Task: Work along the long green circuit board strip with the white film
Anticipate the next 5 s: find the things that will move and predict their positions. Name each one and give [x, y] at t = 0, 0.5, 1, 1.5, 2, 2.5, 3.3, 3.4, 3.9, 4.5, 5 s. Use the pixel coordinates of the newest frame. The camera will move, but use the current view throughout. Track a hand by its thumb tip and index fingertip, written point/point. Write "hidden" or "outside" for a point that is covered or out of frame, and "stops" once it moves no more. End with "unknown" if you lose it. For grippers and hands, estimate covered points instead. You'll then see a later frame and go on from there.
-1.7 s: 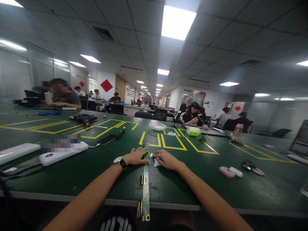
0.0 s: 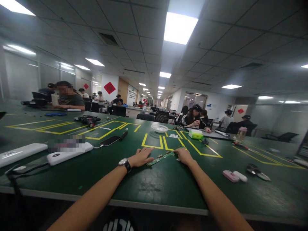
long green circuit board strip: [161, 158] [171, 151] [172, 151] [156, 179] [153, 184] [153, 183] [152, 184] [153, 184] [149, 182] [151, 185] [152, 185]
white film strip: [178, 159] [191, 160] [191, 160] [191, 160] [191, 161] [184, 157] [173, 162] [175, 163] [174, 165] [166, 166] [163, 166]
left hand: [153, 158]/[155, 148] [154, 161]/[156, 152] [154, 160]/[157, 151] [154, 161]/[157, 153] [153, 162]/[155, 155] [153, 161]/[154, 154] [153, 161]/[154, 154] [153, 161]/[154, 155] [151, 160]/[153, 155] [153, 162]/[155, 156] [153, 162]/[155, 155]
right hand: [179, 154]/[174, 152] [189, 156]/[187, 154] [190, 155]/[187, 154] [165, 163]/[156, 160] [188, 153]/[188, 154] [169, 157]/[166, 156] [172, 160]/[171, 157] [171, 159]/[169, 156] [166, 163]/[165, 160] [162, 161]/[160, 158] [160, 160]/[157, 159]

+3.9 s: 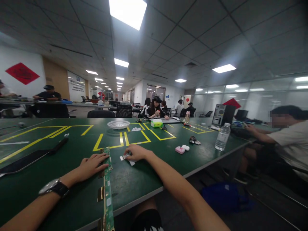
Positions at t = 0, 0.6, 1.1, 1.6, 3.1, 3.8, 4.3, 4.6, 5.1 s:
long green circuit board strip: [107, 187] [110, 190] [110, 190] [110, 191] [105, 192] [137, 144] [136, 144] [136, 144] [119, 180]
white film strip: [129, 160] [120, 165] [117, 166] [118, 166] [119, 167] [148, 149] stops
left hand: [107, 163]/[110, 156] [110, 164]/[112, 156] [110, 164]/[113, 156] [109, 164]/[114, 155] [108, 157]/[111, 148] [108, 160]/[111, 152] stops
right hand: [126, 159]/[125, 156] [121, 159]/[118, 157] [118, 159]/[115, 159] [117, 159]/[114, 158] [117, 158]/[106, 163] [154, 142]/[150, 142] [153, 143]/[149, 141] [154, 143]/[149, 141] [126, 157]/[113, 161]

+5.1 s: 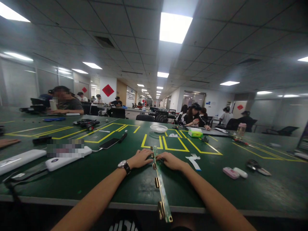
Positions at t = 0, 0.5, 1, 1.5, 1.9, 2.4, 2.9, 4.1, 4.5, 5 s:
long green circuit board strip: [159, 180] [158, 185] [155, 187] [155, 188] [155, 187] [154, 190] [154, 189] [161, 160] [180, 151] [180, 150]
white film strip: [194, 162] [194, 163] [164, 165] [165, 168] [165, 169] [166, 168] [166, 169] [179, 161] [195, 161] [195, 161]
right hand: [167, 162]/[156, 161] [191, 154]/[191, 154] [162, 161]/[159, 161] [161, 162]/[159, 163] [161, 163]/[158, 163] [160, 163]/[158, 163] [159, 163]/[157, 163] [179, 155]/[174, 153] [198, 154]/[194, 154] [197, 155]/[193, 155]

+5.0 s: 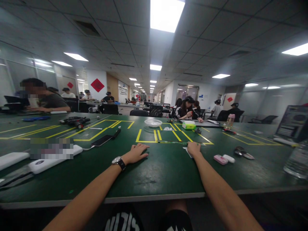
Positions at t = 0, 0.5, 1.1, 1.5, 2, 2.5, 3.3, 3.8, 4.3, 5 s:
long green circuit board strip: [174, 142] [174, 142] [148, 157] [147, 178] [148, 177] [149, 177] [146, 176] [145, 176] [158, 153] [170, 144]
white film strip: [188, 152] [188, 152] [188, 152] [188, 152] [167, 152] [157, 159] [157, 157] [157, 158] [175, 150] [187, 149]
right hand: [190, 146]/[187, 146] [190, 144]/[186, 142] [164, 151]/[158, 150] [170, 143]/[169, 142] [168, 149]/[165, 148] [157, 153]/[153, 155] [159, 154]/[151, 155] [156, 153]/[150, 154] [175, 146]/[171, 145] [187, 146]/[185, 145]

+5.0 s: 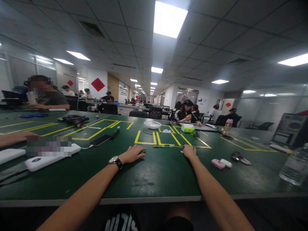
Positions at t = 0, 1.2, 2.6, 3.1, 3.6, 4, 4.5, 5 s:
long green circuit board strip: [168, 146] [156, 155] [146, 175] stops
white film strip: [182, 151] [182, 151] [159, 158] stops
right hand: [185, 149]/[183, 148] [171, 151]/[166, 148] [157, 153]/[154, 154] [154, 153]/[151, 154] stops

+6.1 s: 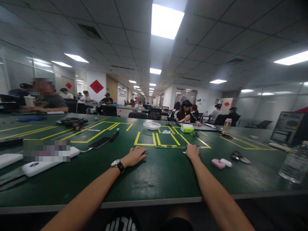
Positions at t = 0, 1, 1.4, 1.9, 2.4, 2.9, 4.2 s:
long green circuit board strip: [171, 147] [171, 147] [157, 156] [147, 176] [148, 175] [147, 176] [146, 177]
white film strip: [185, 152] [185, 152] [185, 152] [185, 152] [163, 155] [154, 160] [154, 161]
right hand: [189, 149]/[187, 149] [187, 148]/[184, 146] [170, 148]/[167, 149] unknown

